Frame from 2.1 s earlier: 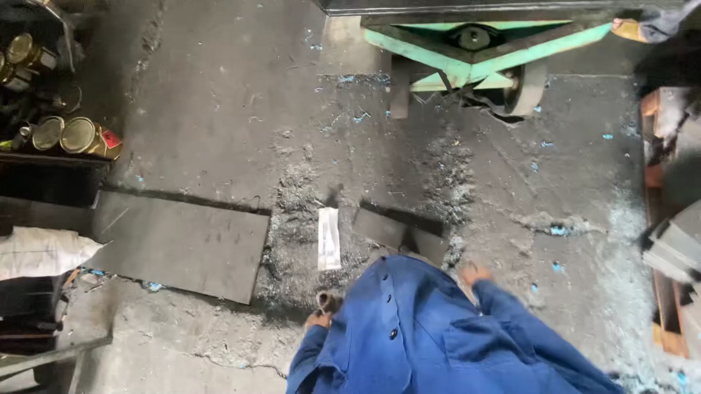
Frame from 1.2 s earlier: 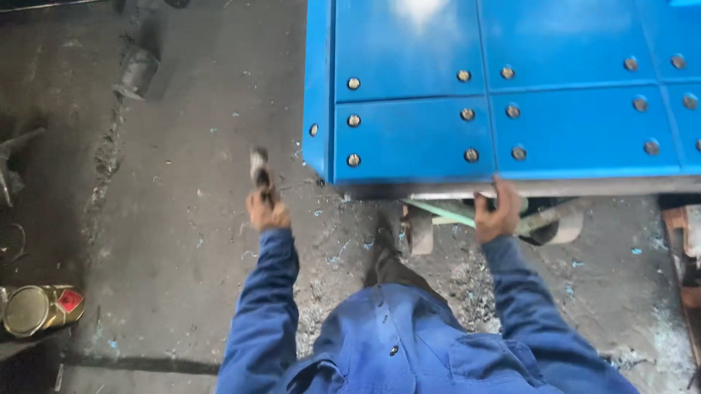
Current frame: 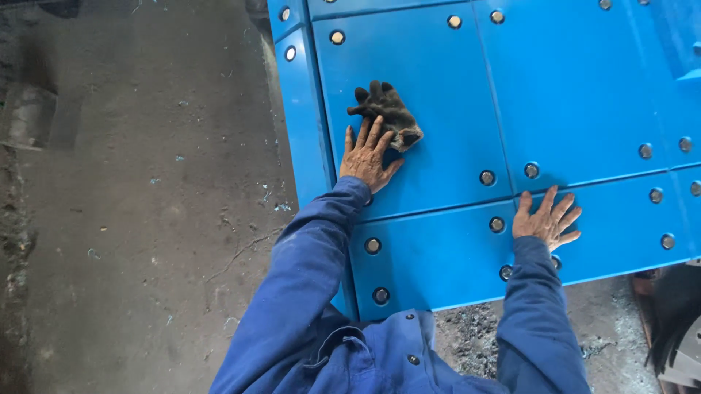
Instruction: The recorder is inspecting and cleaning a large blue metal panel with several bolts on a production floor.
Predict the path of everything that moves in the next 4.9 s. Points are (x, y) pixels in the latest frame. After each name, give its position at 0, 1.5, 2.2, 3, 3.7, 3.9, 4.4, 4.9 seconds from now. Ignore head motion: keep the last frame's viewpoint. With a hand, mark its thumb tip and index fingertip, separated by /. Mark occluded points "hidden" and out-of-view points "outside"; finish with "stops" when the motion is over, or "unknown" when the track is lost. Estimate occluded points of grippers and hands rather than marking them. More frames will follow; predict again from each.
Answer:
left hand: (402, 162)/(390, 130) (408, 161)/(401, 132) (398, 153)/(389, 127) (397, 151)/(386, 126) (391, 161)/(382, 139) (391, 163)/(381, 138) (388, 160)/(381, 138) (386, 160)/(381, 140)
right hand: (525, 194)/(556, 189) (564, 210)/(597, 217) (559, 188)/(591, 190) (549, 179)/(579, 182) (542, 184)/(574, 183) (541, 184)/(571, 184) (537, 182)/(569, 184) (632, 371)/(628, 310)

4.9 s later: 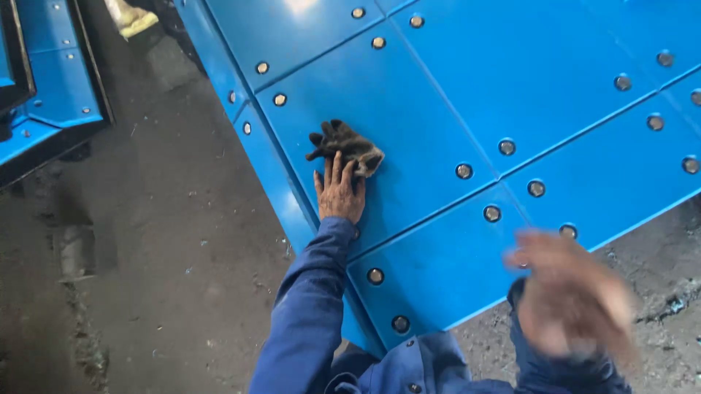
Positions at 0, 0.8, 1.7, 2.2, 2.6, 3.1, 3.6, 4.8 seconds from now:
left hand: (363, 180)/(352, 162) (368, 174)/(348, 152) (356, 173)/(346, 153) (373, 177)/(341, 153) (364, 169)/(343, 148) (367, 167)/(346, 147) (367, 166)/(347, 144) (363, 168)/(353, 147)
right hand: (605, 352)/(576, 287) (584, 174)/(609, 168) (584, 169)/(611, 162) (576, 162)/(602, 156) (580, 171)/(606, 166) (585, 171)/(610, 169) (587, 168)/(615, 163) (594, 164)/(624, 159)

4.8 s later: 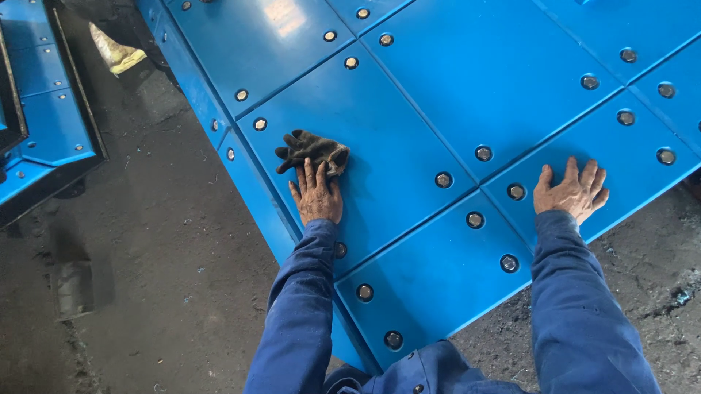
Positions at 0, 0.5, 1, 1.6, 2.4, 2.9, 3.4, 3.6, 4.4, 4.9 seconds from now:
left hand: (333, 183)/(323, 163) (338, 175)/(326, 154) (345, 169)/(330, 149) (341, 172)/(332, 148) (345, 172)/(337, 147) (350, 168)/(341, 144) (352, 167)/(343, 143) (352, 167)/(343, 144) (363, 159)/(346, 138) (333, 169)/(310, 152)
right hand: (546, 168)/(572, 162) (555, 175)/(578, 170) (561, 182)/(587, 178) (564, 181)/(592, 178) (567, 191)/(592, 189) (569, 188)/(592, 185) (570, 183)/(591, 180) (570, 184)/(592, 179) (579, 186)/(589, 178) (522, 149)/(552, 140)

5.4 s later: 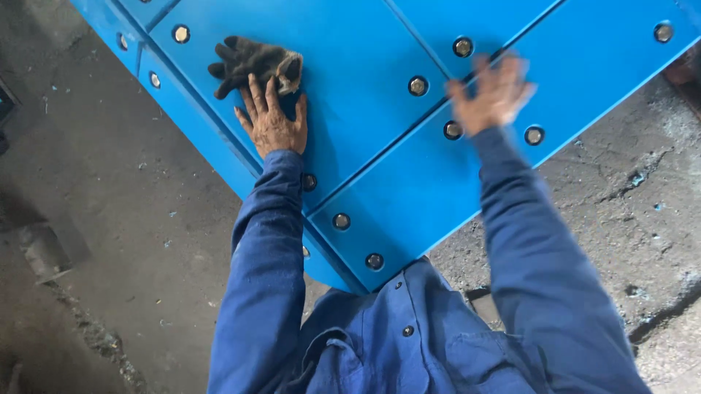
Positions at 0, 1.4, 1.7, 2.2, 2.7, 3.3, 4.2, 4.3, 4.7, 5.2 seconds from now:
dirty dark work glove: (259, 67) (310, 63) (313, 78) (309, 78) (290, 69) (280, 68) (278, 68) (269, 70) stops
left hand: (305, 99)/(271, 79) (317, 99)/(292, 91) (312, 98)/(284, 97) (310, 99)/(279, 96) (307, 101)/(276, 98) (308, 104)/(279, 102) (307, 105)/(279, 102) (298, 108)/(270, 104) stops
right hand: (451, 83)/(488, 60) (406, 107)/(418, 67) (408, 111)/(421, 67) (412, 105)/(421, 68) (400, 113)/(410, 76) (397, 113)/(409, 81) (395, 113)/(409, 82) (390, 113)/(402, 81) stops

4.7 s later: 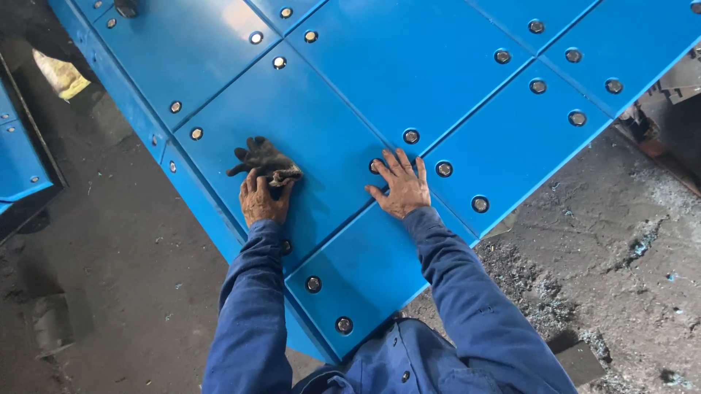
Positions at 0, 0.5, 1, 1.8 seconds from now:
dirty dark work glove: (266, 162) (267, 163) (268, 161) (283, 164)
left hand: (294, 186)/(269, 185) (293, 186)/(269, 186) (292, 184)/(268, 182) (303, 182)/(282, 178)
right hand: (366, 186)/(375, 161) (367, 186)/(377, 162) (376, 180)/(378, 156) (389, 180)/(393, 152)

